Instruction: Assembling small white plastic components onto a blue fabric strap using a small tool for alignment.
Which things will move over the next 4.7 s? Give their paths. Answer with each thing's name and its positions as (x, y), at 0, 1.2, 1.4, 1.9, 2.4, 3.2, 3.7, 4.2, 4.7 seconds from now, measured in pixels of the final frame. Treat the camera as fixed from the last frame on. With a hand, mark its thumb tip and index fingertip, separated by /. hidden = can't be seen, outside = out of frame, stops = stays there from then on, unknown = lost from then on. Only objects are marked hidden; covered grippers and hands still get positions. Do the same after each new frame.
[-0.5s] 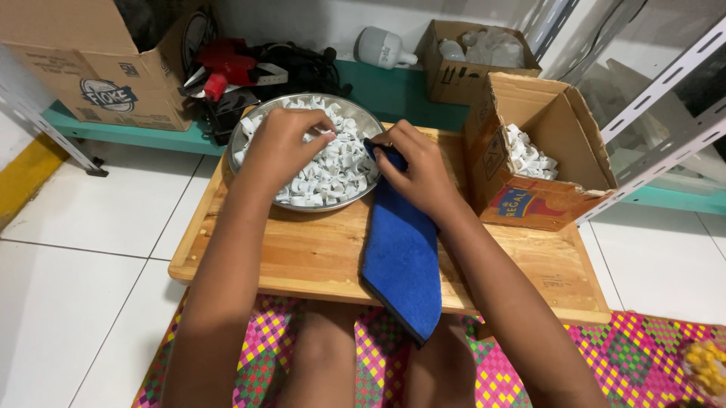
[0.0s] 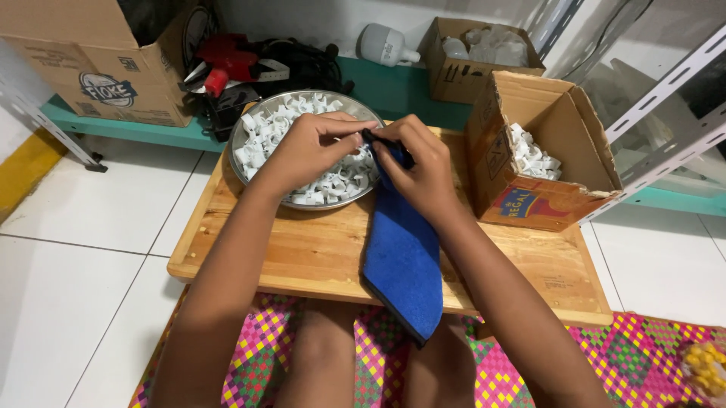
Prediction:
left hand: (357, 142)/(375, 124) (370, 163)/(374, 130) (370, 161)/(374, 129) (370, 153)/(370, 118) (366, 153)/(367, 115) (366, 148)/(366, 126) (367, 151)/(365, 119) (364, 147)/(362, 122) (364, 142)/(358, 120)

